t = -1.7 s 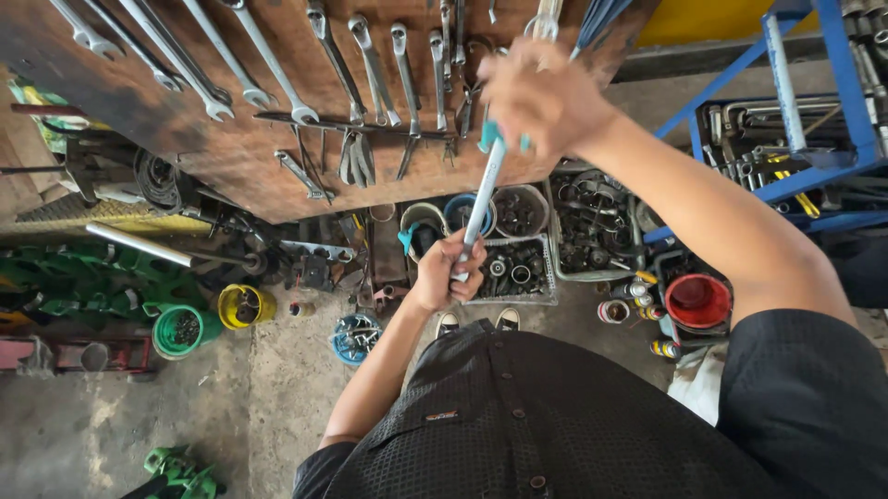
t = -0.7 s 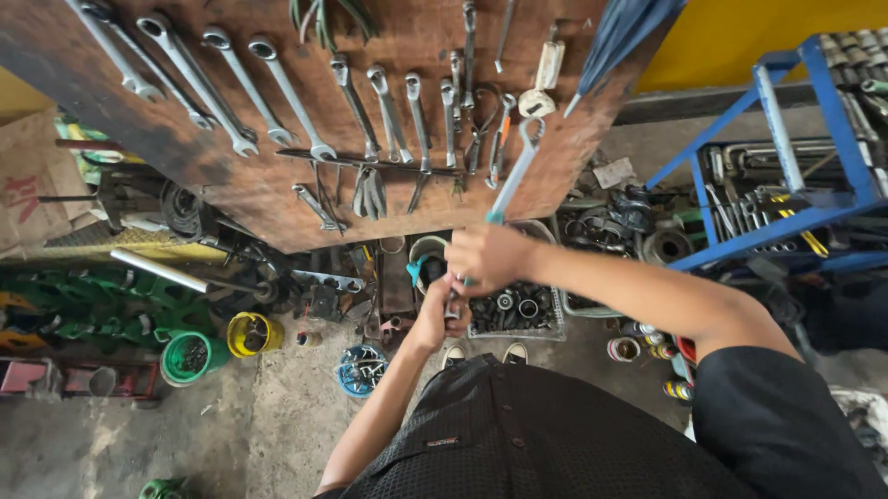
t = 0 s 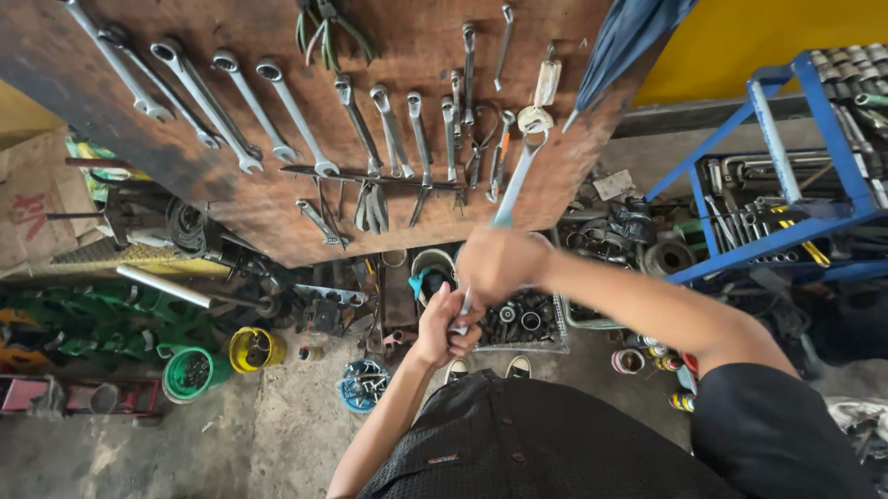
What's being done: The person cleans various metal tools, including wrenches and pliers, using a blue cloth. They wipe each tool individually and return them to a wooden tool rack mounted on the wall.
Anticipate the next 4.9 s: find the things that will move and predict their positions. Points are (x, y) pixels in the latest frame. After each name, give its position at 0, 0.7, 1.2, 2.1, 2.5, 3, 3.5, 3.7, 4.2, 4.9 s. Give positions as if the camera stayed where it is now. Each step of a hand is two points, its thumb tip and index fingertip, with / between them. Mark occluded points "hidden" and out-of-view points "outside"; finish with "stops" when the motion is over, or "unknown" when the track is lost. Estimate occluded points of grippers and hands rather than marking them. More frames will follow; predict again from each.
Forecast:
large silver ring wrench: (501, 215) (503, 236) (518, 241) (529, 249) (512, 236) (505, 231) (505, 247) (512, 237) (521, 227) (514, 223)
teal-blue cloth: (497, 233) (542, 147) (581, 141) (572, 160) (572, 158) (567, 153) (565, 172) (583, 133) (597, 153) (588, 163)
left hand: (442, 281)/(476, 308) (441, 288)/(471, 313) (470, 301)/(479, 332) (471, 297)/(464, 321) (463, 295)/(464, 321) (464, 294)/(463, 326) (452, 296)/(447, 318) (467, 288)/(468, 304) (469, 278)/(470, 283) (469, 272)/(463, 277)
right hand: (470, 289)/(474, 277) (542, 118)/(531, 133) (603, 113)/(568, 122) (601, 143)/(569, 150) (609, 160)/(591, 147) (573, 147)/(586, 130) (573, 173)/(570, 155) (576, 152)/(575, 138) (591, 168)/(600, 131) (559, 160)/(576, 138)

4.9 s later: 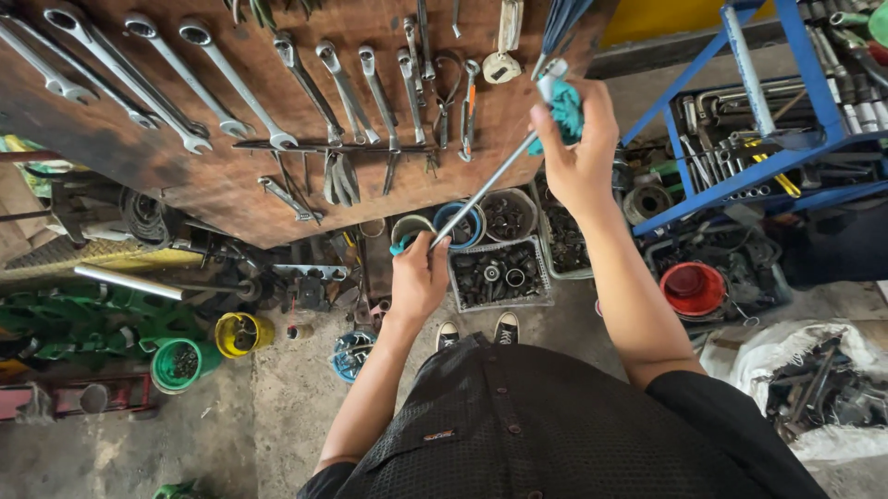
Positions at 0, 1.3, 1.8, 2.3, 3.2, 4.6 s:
large silver ring wrench: (488, 186) (491, 183) (485, 175) (485, 183) (491, 175) (477, 222)
teal-blue cloth: (561, 115) (505, 110) (455, 212) (508, 83) (466, 207) (479, 265)
left hand: (445, 240)/(440, 246) (463, 233)/(465, 265) (458, 226)/(459, 257) (452, 237)/(454, 268) (456, 237)/(466, 266) (459, 240)/(437, 205)
right hand: (531, 114)/(547, 88) (507, 102)/(517, 100) (462, 212)/(466, 197) (528, 48)/(507, 73) (481, 188)/(466, 193) (469, 244)/(465, 251)

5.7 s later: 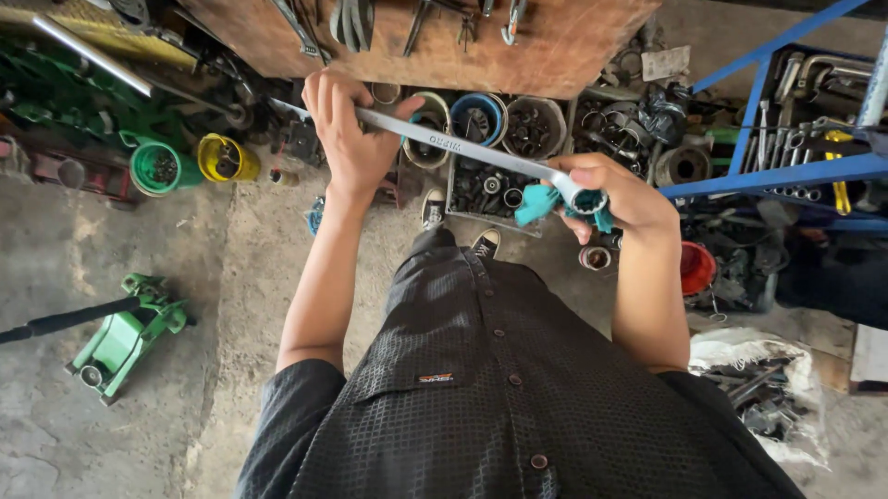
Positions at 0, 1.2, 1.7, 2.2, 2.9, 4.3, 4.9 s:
large silver ring wrench: (444, 141) (455, 118) (439, 109) (452, 86) (488, 27) outside hidden
teal-blue cloth: (555, 205) (491, 41) (477, 13) (485, 47) (581, 132) (580, 151) (499, 166)
silver offset ring wrench: outside outside outside (511, 55) (652, 120) (622, 126) (562, 114)
left hand: (423, 100)/(364, 103) (453, 99)/(465, 129) (443, 80)/(455, 104) (448, 50)/(462, 80) outside/(483, 7) (540, 198)/(544, 183) (517, 191)/(511, 220)
right hand: (576, 175)/(543, 186) (487, 2)/outside outside (494, 6)/(499, 19) (601, 102)/(593, 104) (605, 122)/(590, 127) (520, 151)/(513, 151)

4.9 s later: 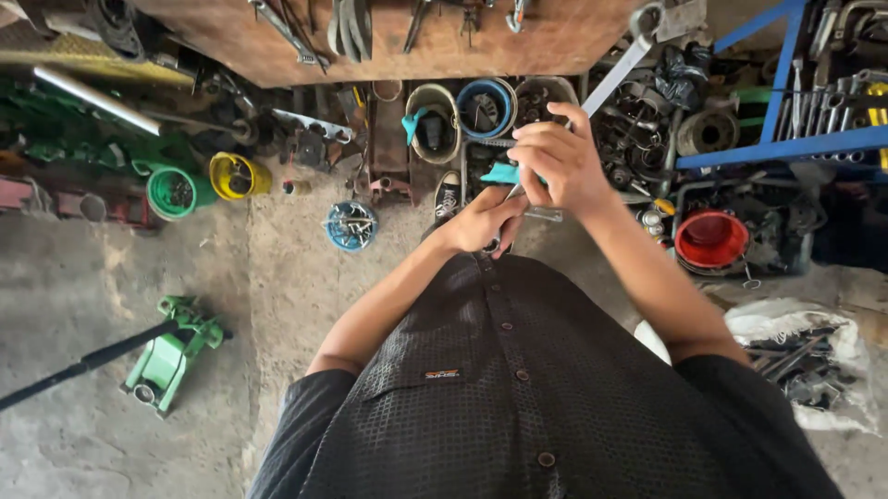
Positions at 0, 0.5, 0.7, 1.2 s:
teal-blue cloth: (502, 173) (468, 183) (483, 179) (506, 110)
silver offset ring wrench: (566, 134) (529, 134) (529, 130) (509, 141)
left hand: (523, 195)/(519, 224) (501, 214)/(500, 214) (506, 219)/(486, 215) (495, 226)/(476, 232)
right hand: (523, 156)/(516, 156) (486, 195)/(500, 190) (498, 164)/(510, 163) (523, 92)/(518, 99)

